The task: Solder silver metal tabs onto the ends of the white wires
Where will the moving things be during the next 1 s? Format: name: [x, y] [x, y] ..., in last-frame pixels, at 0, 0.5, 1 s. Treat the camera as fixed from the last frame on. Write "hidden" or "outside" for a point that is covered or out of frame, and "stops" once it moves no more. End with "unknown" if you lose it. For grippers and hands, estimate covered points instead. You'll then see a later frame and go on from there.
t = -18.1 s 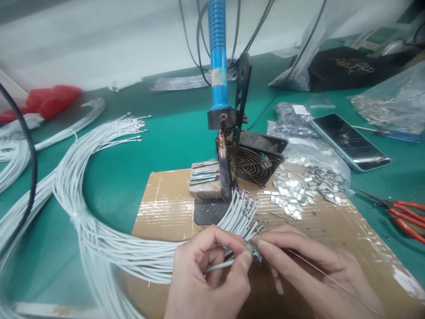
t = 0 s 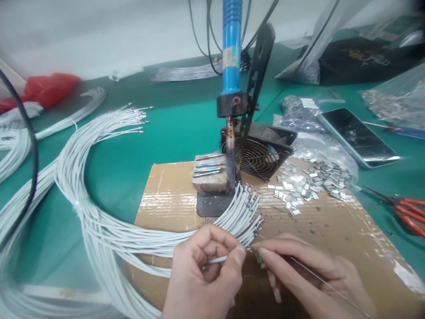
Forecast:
thin solder wire: [322, 280] [321, 275] [320, 271]

